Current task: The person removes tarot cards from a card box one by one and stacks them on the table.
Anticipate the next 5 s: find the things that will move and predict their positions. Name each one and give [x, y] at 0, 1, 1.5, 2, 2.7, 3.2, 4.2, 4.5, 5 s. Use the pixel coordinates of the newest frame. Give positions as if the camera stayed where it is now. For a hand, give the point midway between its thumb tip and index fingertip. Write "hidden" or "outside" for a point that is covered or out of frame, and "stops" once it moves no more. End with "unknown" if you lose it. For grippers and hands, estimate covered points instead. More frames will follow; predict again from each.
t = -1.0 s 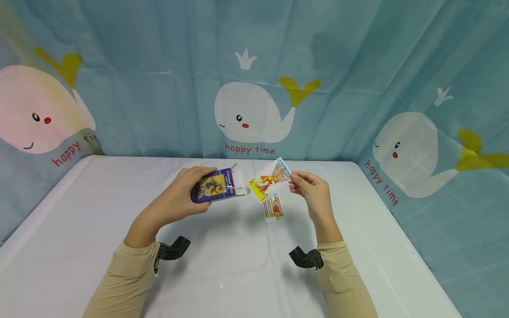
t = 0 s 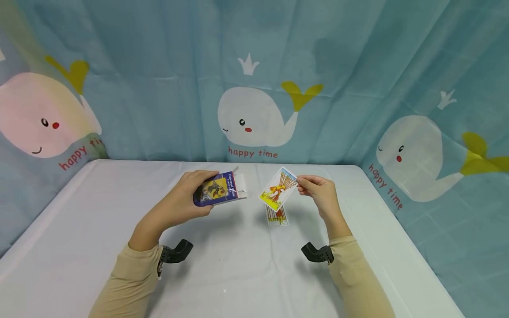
yellow and orange tarot card with wands: [279, 189] [282, 198] [282, 198] [278, 204] [277, 209] stops
right hand: [294, 179] [290, 181] [286, 182] [280, 188] [277, 193] stops

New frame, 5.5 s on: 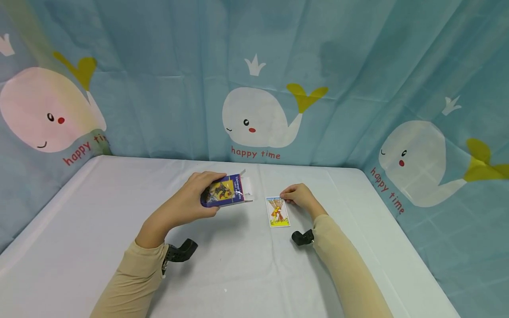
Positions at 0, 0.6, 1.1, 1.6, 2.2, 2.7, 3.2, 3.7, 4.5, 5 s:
right hand: [276, 197] [277, 197] [275, 198] [275, 197] [277, 197] [277, 203] [278, 199] [273, 186] [259, 197] [254, 197]

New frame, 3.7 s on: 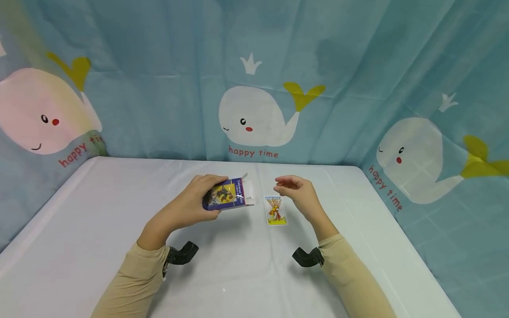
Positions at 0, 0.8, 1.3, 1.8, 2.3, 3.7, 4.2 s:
right hand: [271, 185] [257, 196] [251, 197] [249, 200] [249, 202] [255, 199] [259, 197]

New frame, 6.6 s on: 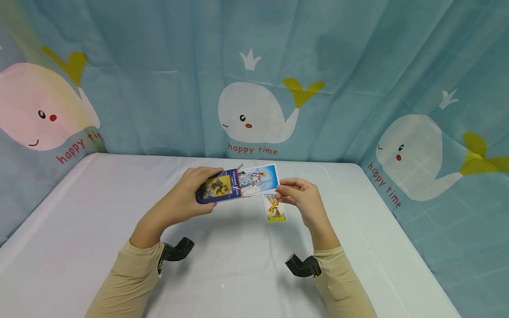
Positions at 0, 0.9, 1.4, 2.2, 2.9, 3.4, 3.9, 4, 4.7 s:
light blue tarot card with pale figure: [258, 180] [276, 174] [281, 176] [277, 185] [279, 194] [279, 199] [277, 202] stops
right hand: [274, 186] [296, 176] [300, 175] [292, 178] [291, 182] [287, 183] [280, 186] stops

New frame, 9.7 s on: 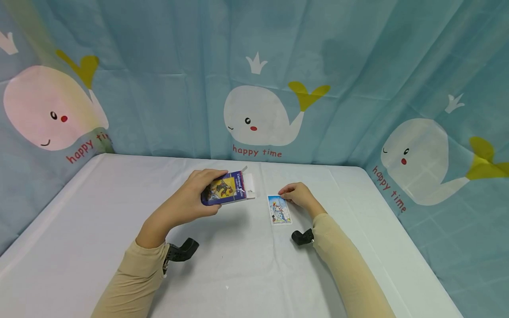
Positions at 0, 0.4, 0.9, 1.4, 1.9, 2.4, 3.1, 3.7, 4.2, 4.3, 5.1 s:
purple tarot card box: [224, 188] [224, 188] [226, 189] [229, 191] [231, 193] [234, 196] [235, 196] [231, 192] [229, 191] [228, 191] [223, 188]
tarot card with red-caped knight on horse: hidden hidden hidden hidden hidden hidden [259, 195] [261, 191] [259, 189] [259, 189] [261, 181]
left hand: [218, 190] [217, 190] [220, 191] [223, 193] [225, 195] [228, 197] [229, 197] [225, 194] [223, 192] [223, 192] [218, 189]
right hand: [276, 196] [280, 191] [281, 190] [268, 193] [256, 193] [252, 194] [254, 195] [263, 190] [263, 193] [264, 194] [275, 186]

